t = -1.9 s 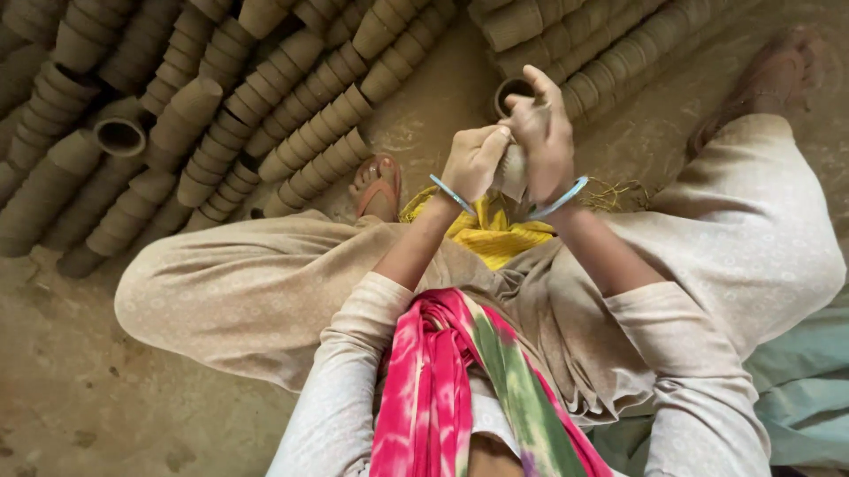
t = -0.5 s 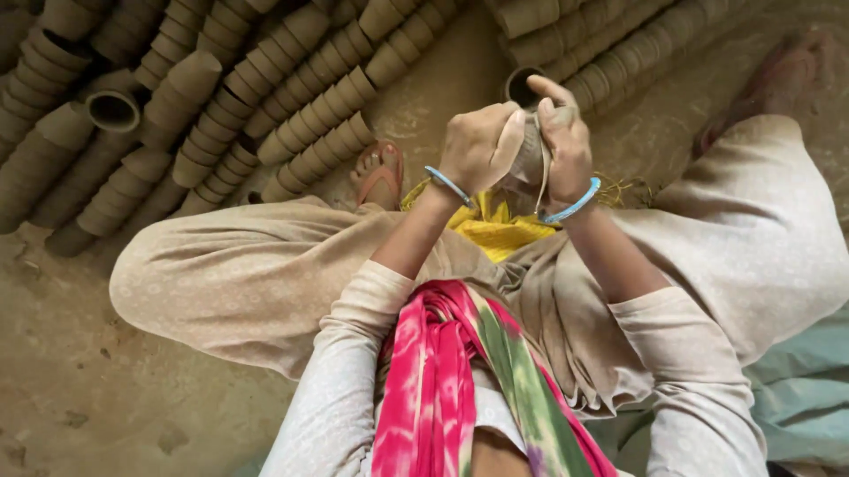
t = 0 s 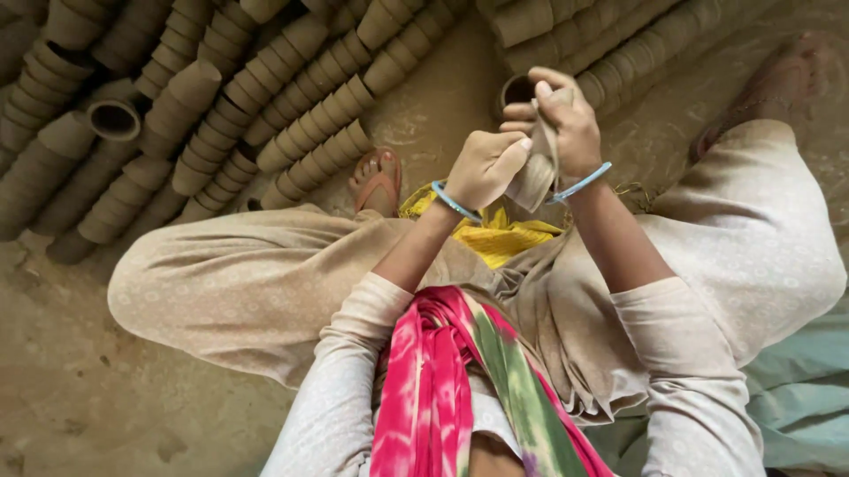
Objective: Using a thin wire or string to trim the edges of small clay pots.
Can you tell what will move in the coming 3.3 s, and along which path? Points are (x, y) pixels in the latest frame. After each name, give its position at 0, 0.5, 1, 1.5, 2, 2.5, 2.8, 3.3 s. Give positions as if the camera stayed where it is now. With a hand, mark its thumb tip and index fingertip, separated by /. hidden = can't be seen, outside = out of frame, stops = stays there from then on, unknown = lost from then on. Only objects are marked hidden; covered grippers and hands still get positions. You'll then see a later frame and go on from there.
grey-brown sanding cloth: (545, 136) (496, 191) (537, 159) (532, 149) (517, 178) (539, 170) (529, 182) (622, 159)
small clay cup: (529, 179) (514, 127) (492, 141) (505, 166) (507, 158) (520, 170) (513, 130) (403, 114)
left hand: (523, 142)/(525, 156) (489, 102)/(496, 104) (485, 103)/(497, 122) (492, 130)/(508, 131) (509, 137)/(522, 130) (508, 133)/(509, 145) (483, 95)/(504, 94) (413, 123)/(411, 99)
right hand: (544, 91)/(535, 73) (541, 133)/(501, 120) (502, 158)/(580, 74) (540, 103)/(549, 70) (486, 169)/(509, 112) (525, 114)/(513, 95) (530, 117)/(507, 109) (671, 96)/(636, 76)

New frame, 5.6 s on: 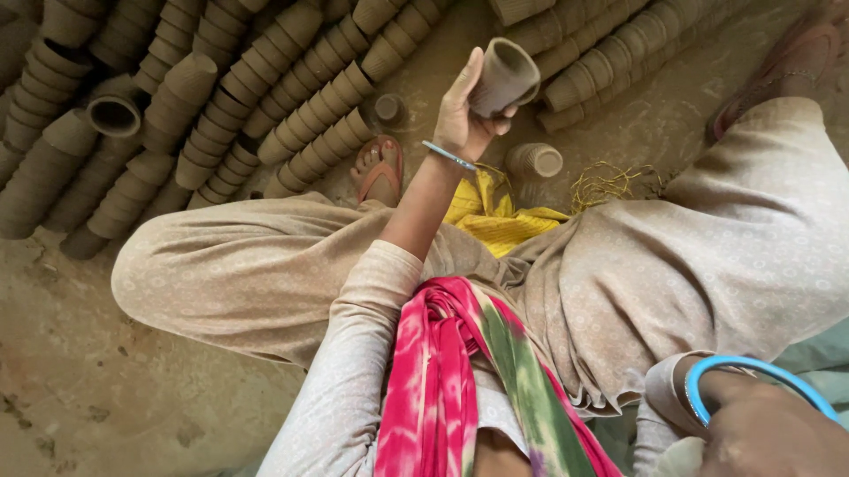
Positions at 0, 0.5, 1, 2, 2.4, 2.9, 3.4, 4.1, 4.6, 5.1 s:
grey-brown sanding cloth: hidden hidden (637, 155) (582, 119) (575, 126) (602, 123) (616, 130) (586, 148) (562, 129) (554, 126)
small clay cup: (504, 77) (506, 73) (536, 101) (533, 87) (535, 81) (539, 95) (568, 81) (532, 114) (542, 125) (542, 126)
left hand: (472, 54)/(506, 70) (475, 52)/(509, 41) (519, 62)/(537, 78) (552, 82)/(535, 69) (542, 73)/(539, 71) (524, 57)/(548, 66) (541, 111)/(571, 68) (528, 81)/(544, 104) (551, 116)/(559, 129) (541, 108)/(548, 124)
right hand: (791, 426)/(781, 411) (759, 444)/(753, 433) (602, 158)/(659, 75) (569, 91)/(581, 64) (544, 119)/(573, 64) (560, 125)/(579, 79) (582, 111)/(603, 102) (556, 152)/(570, 118) (524, 130)/(536, 75) (567, 86)/(576, 45)

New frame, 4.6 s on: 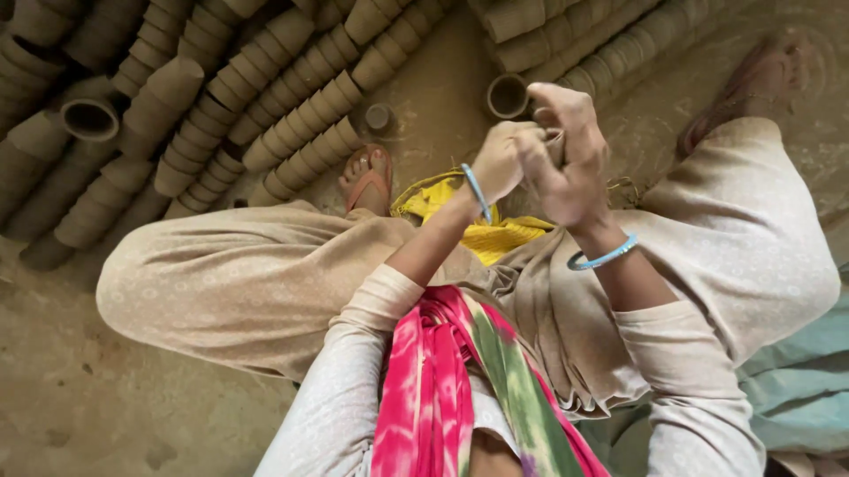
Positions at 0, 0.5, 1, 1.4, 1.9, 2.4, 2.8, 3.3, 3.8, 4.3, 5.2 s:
grey-brown sanding cloth: (553, 146) (545, 142) (540, 156) (523, 170) (561, 129) (539, 178) (552, 150) (552, 140) (518, 178) (560, 167) (607, 163)
small clay cup: (537, 143) (536, 144) (530, 153) (540, 166) (553, 182) (541, 162) (532, 148) (547, 174) (507, 139) (385, 105) (387, 119)
left hand: (540, 131)/(548, 144) (530, 122)/(536, 138) (530, 118)/(530, 129) (524, 121)/(528, 124) (542, 144)/(536, 158) (532, 139)/(539, 142) (523, 127)/(523, 131) (528, 138)/(531, 150) (478, 97)/(496, 113) (401, 113)/(386, 89) (495, 125)/(498, 113)
right hand: (516, 145)/(529, 93) (558, 104)/(565, 65) (545, 130)/(549, 87) (516, 140)/(525, 83) (562, 87)/(525, 81) (503, 186)/(506, 141) (545, 115)/(536, 92) (550, 91)/(538, 81) (539, 110)/(517, 103) (581, 98)/(564, 83) (640, 98)/(622, 79)

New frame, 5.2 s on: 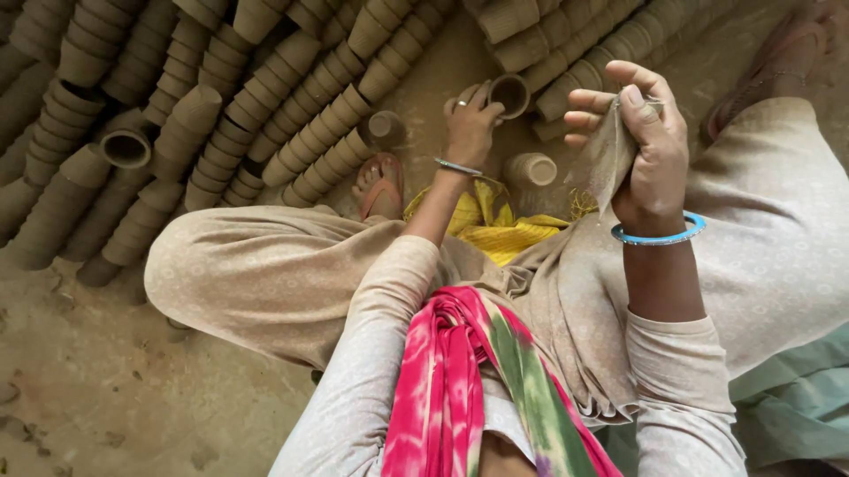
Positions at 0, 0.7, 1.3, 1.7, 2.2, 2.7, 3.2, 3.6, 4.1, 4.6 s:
grey-brown sanding cloth: (608, 156) (613, 148) (618, 142) (602, 149) (560, 147) (528, 166) (515, 179) (538, 174) (558, 144) (527, 166)
small clay cup: (507, 97) (494, 117) (494, 106) (479, 99) (515, 139) (515, 154) (515, 151) (515, 148) (517, 147) (521, 154)
left hand: (501, 120)/(503, 107) (492, 133)/(490, 125) (490, 126)/(489, 117) (462, 100)/(453, 105) (508, 113)/(525, 117) (518, 121)/(515, 132) (532, 141)/(528, 141) (496, 101)/(510, 118) (524, 107)/(529, 110) (529, 130)/(534, 144)
right hand: (637, 86)/(618, 67) (642, 78)/(623, 57) (647, 79)/(625, 58) (634, 77)/(616, 64) (565, 97)/(603, 41) (522, 131)/(536, 85) (487, 170)/(491, 114) (548, 91)/(517, 74) (552, 101)/(541, 67) (485, 159)/(504, 94)

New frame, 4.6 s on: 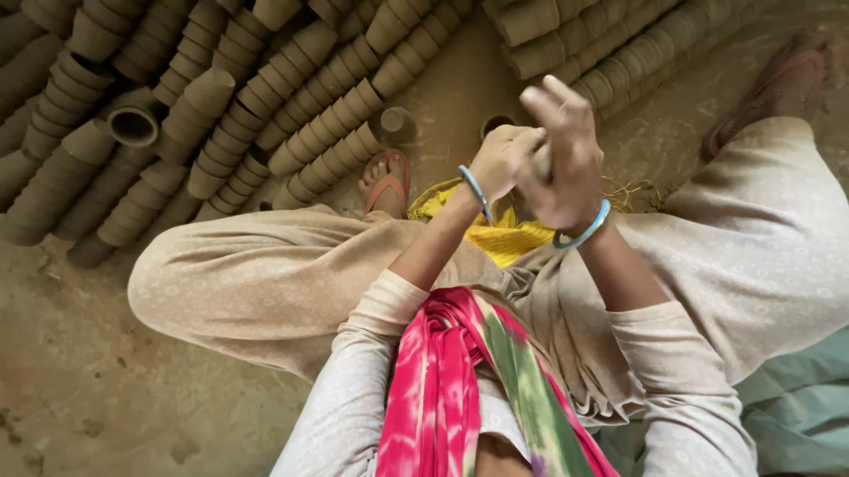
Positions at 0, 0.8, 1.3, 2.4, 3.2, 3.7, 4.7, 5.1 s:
grey-brown sanding cloth: (541, 172) (516, 183) (544, 134) (539, 218) (537, 189) (564, 156) (581, 159) (586, 167)
small clay cup: (539, 159) (514, 172) (533, 163) hidden (537, 160) (544, 160) (401, 95) (400, 120)
left hand: (540, 139)/(544, 153) (513, 128)/(534, 132) (505, 120)/(526, 138) (551, 158)/(556, 154) (537, 133)/(546, 141) (538, 128)/(536, 147) (410, 96)/(395, 74) (400, 121)/(397, 105)
right hand: (500, 163)/(523, 100) (473, 183)/(480, 124) (566, 98)/(541, 88) (503, 215)/(484, 178) (533, 141)/(561, 78) (552, 128)/(559, 89) (608, 97)/(580, 90) (616, 104)/(587, 92)

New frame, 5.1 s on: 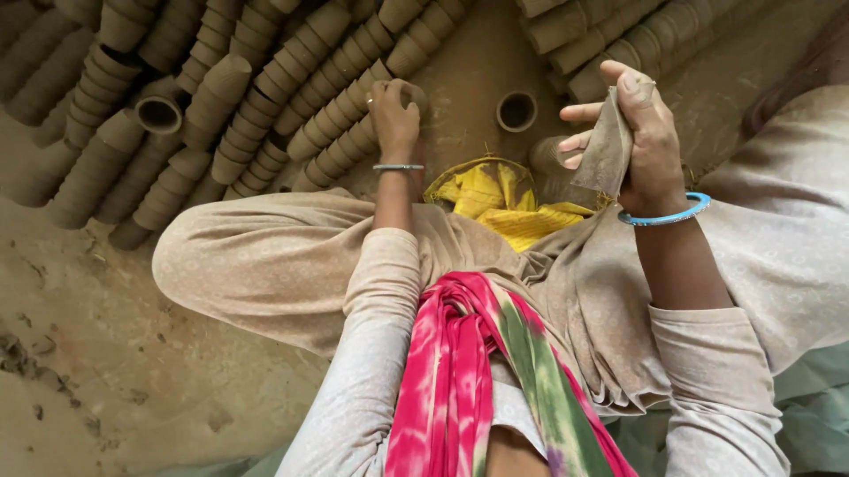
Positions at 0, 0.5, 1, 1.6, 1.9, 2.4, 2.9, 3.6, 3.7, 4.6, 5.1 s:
grey-brown sanding cloth: (605, 150) (610, 155) (611, 156) (617, 133) (556, 180) (576, 143) (578, 153) (575, 130) (582, 115) (574, 115) (519, 175)
small clay cup: (516, 111) (521, 115) (517, 113) (554, 118) (558, 124) (568, 137) (556, 150) (553, 160) (553, 161) (559, 154) (525, 98)
left hand: (412, 102)/(408, 85) (514, 144)/(510, 91) (518, 136)/(497, 90) (531, 92)/(549, 109) (571, 167)/(581, 129) (559, 131)/(555, 133) (562, 112)/(559, 120) (553, 117)/(571, 115) (549, 116)/(570, 116) (530, 109)/(550, 127) (500, 65)/(505, 70)
right hand: (639, 78)/(609, 65) (647, 87)/(619, 67) (646, 84)/(619, 65) (631, 84)/(657, 41) (519, 186)/(522, 125) (566, 119)/(586, 61) (592, 105)/(588, 69) (588, 66)/(585, 45) (597, 62)/(582, 51) (598, 77)/(577, 70) (581, 110)/(537, 91)

